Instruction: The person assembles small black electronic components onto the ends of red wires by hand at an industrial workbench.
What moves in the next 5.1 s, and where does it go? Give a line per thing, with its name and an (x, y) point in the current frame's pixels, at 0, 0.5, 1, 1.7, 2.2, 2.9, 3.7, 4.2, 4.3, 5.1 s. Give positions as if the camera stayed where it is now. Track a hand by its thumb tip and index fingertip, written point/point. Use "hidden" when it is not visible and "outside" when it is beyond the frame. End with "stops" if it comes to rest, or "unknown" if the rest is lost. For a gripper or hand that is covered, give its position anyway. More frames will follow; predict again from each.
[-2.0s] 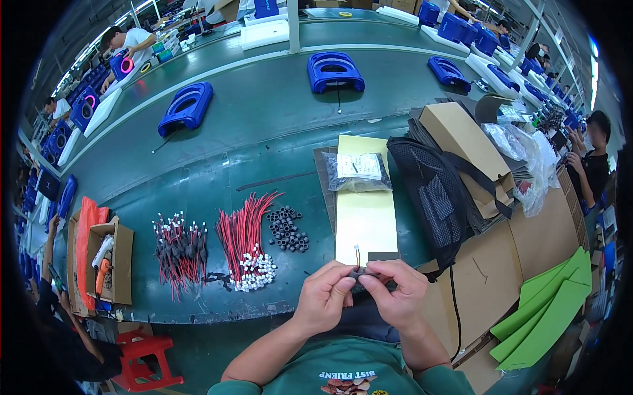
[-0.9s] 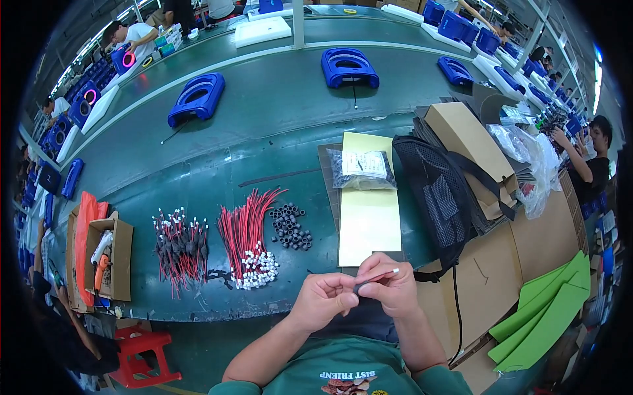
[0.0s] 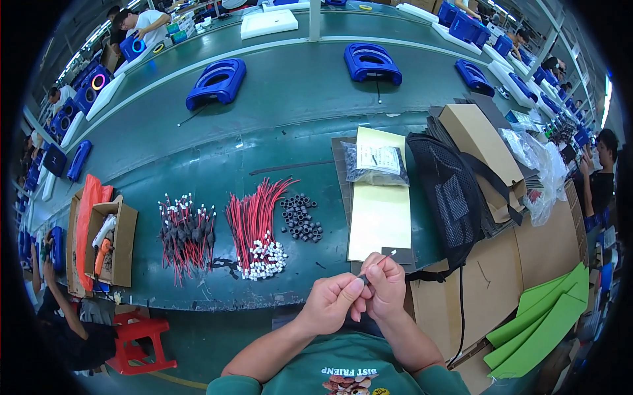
red wire with white plug and foam-wrapped core: (364, 279) (363, 275) (352, 269) (165, 244) (166, 235) hidden hidden hidden hidden hidden
red and black wire with white plug: hidden hidden hidden hidden hidden hidden (272, 250) (370, 280) (370, 286) (355, 287)
left hand: (359, 281)/(367, 295) (349, 276)/(363, 281) (342, 275)/(356, 284) (164, 251)/(166, 254) (165, 245)/(164, 243) (240, 250)/(233, 257) (287, 249)/(279, 255) (333, 232)/(333, 225) (315, 210)/(319, 205) (335, 260)/(344, 255)
right hand: (371, 265)/(369, 277) (375, 263)/(361, 268) (375, 257)/(353, 258) (332, 276)/(329, 272) (327, 278)/(327, 272) (324, 279)/(325, 273) (324, 275)/(324, 266) (374, 270)/(367, 264) (373, 277)/(366, 271) (358, 284)/(347, 286)

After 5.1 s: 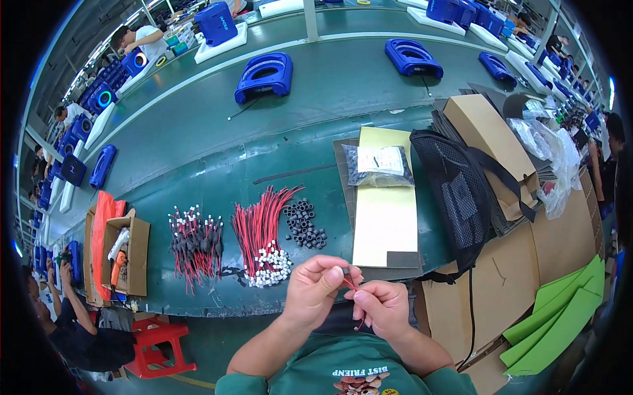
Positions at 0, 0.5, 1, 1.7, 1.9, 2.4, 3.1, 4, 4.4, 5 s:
red and black wire with white plug: (357, 294) (360, 309) (361, 298) (371, 296) (362, 290) (361, 286) (357, 284) (370, 300) (371, 308) (341, 270)
small black ferrite ring: (345, 271) (349, 279) (355, 290) (362, 306) (353, 293) (353, 291) (354, 288) (365, 305) (368, 313) (342, 268)
left hand: (334, 269)/(344, 263) (339, 273)/(344, 265) (359, 297)/(366, 295) (353, 300)/(360, 299) (344, 285)/(348, 287) (345, 285)/(345, 286) (343, 282)/(349, 277) (362, 304)/(374, 303) (364, 314)/(362, 323) (346, 276)/(364, 277)
right hand: (359, 291)/(349, 293) (356, 289)/(344, 288) (367, 290)/(365, 284) (407, 269)/(396, 256) (382, 295)/(381, 285) (363, 298)/(368, 296) (360, 297)/(367, 286) (390, 262)/(386, 268) (394, 263)/(394, 269) (353, 311)/(358, 304)

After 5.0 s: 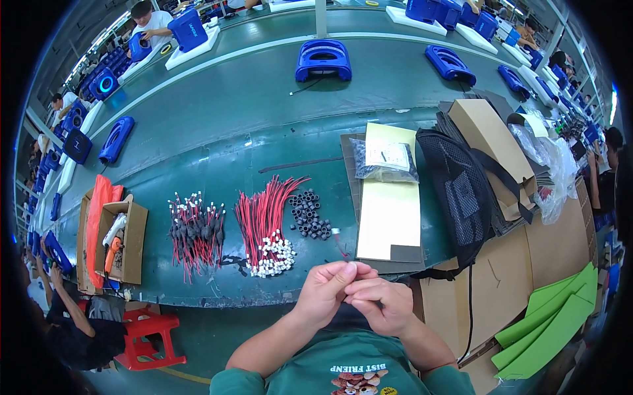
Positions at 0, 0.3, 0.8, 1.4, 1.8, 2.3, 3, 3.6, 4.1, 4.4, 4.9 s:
red and black wire with white plug: (346, 258) (333, 257) (330, 277) (333, 264) (330, 261) (345, 278) (373, 233) stops
small black ferrite ring: (346, 257) (334, 255) (331, 275) (334, 261) (330, 259) (345, 277) (373, 232) stops
left hand: (350, 265)/(367, 266) (338, 263)/(354, 262) (355, 281)/(362, 273) (354, 273)/(356, 279) (351, 272)/(351, 282) (348, 275)/(342, 279) (371, 238)/(382, 246) (379, 235)/(385, 238) stops
right hand: (358, 299)/(363, 292) outside/(338, 391) (371, 308)/(372, 290) (366, 305)/(367, 292) (362, 306)/(358, 292) (362, 301)/(358, 289) (404, 246)/(404, 230) (405, 253)/(406, 240) (401, 255)/(401, 244) (401, 253)/(402, 242) (414, 248)/(419, 246)

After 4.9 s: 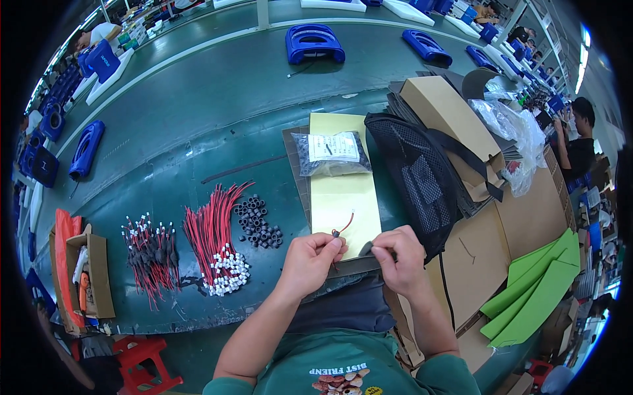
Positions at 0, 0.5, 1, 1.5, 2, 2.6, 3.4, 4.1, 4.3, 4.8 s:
red and black wire with white plug: (335, 234) (339, 241) (344, 269) (334, 280) (332, 273) (342, 271) (341, 276) (337, 271) stops
dark grey adhesive foam strip: (370, 249) (401, 250) (346, 289) (343, 288) (341, 286) (347, 282) (345, 286) (346, 279) stops
left hand: (339, 240)/(345, 242) (341, 249)/(346, 245) (335, 277)/(347, 266) (326, 280)/(343, 273) (329, 272)/(337, 264) (327, 269)/(334, 255) (341, 285)/(341, 262) (332, 270)/(332, 260) (331, 275)/(330, 263) (330, 266)/(331, 258)
right hand: (377, 247)/(382, 245) (409, 251)/(412, 241) (353, 276)/(359, 271) (347, 285)/(350, 273) (348, 287)/(346, 262) (355, 280)/(356, 273) (351, 283)/(352, 273) (349, 279)/(347, 266) (349, 277)/(347, 263) (341, 276)/(343, 253)

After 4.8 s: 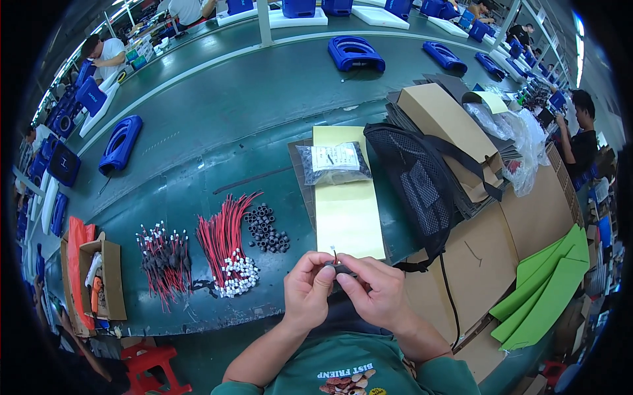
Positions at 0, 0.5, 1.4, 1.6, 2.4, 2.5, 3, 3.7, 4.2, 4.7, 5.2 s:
red and black wire with white plug: (338, 269) (345, 280) (339, 283) (337, 284) (156, 276) (167, 269) (169, 267) hidden hidden hidden hidden
dark grey adhesive foam strip: (341, 270) (345, 281) (339, 283) (337, 284) (156, 276) (167, 269) (169, 267) hidden hidden hidden hidden
red and black wire with white plug: hidden hidden hidden hidden hidden hidden hidden hidden hidden (234, 232) (221, 275)
left hand: (332, 267)/(333, 260) (334, 281)/(350, 279) (335, 284)/(340, 290) (334, 288)/(335, 292) (156, 280)/(160, 282) (168, 271)/(170, 276) (173, 271)/(171, 277) (243, 265)/(230, 257) (237, 265)/(230, 263) (240, 248)/(236, 246) (229, 279)/(225, 278)
right hand: (342, 276)/(344, 255) (344, 287)/(344, 267) (342, 280)/(340, 279) (340, 278)/(347, 285) (386, 212)/(384, 211) (384, 213)/(383, 212) (383, 216)/(382, 215) (383, 217)/(380, 216) (382, 219)/(380, 218) (382, 218)/(380, 218) (392, 227)/(390, 221)

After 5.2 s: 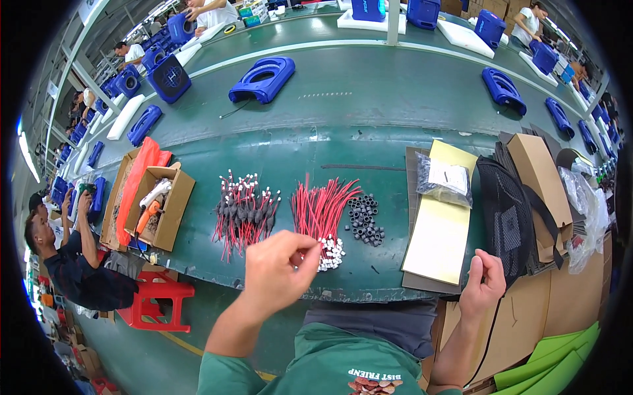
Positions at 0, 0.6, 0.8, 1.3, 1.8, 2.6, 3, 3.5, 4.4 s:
red and black wire with white plug: (315, 247) (413, 301) (417, 300) (408, 294) (396, 292) (394, 285) (390, 294) (387, 291) (384, 287)
small black ferrite ring: hidden hidden hidden (350, 226) (359, 241) (378, 271) (381, 271) (380, 277) (377, 265)
left hand: (321, 253)/(318, 251) (391, 295)/(390, 288) (356, 236)/(352, 227) (343, 231)/(345, 221) (389, 285)/(392, 277) (377, 278)/(372, 263) (378, 279)/(377, 253) (376, 282)/(381, 258) (370, 266)/(378, 254)
right hand: (475, 256)/(474, 250) (438, 283)/(431, 273) (432, 289)/(426, 282) (417, 293)/(410, 287) (401, 297)/(408, 286) (399, 293)/(402, 293) (391, 303)/(397, 299) (388, 302)/(393, 297) (390, 301)/(394, 289)

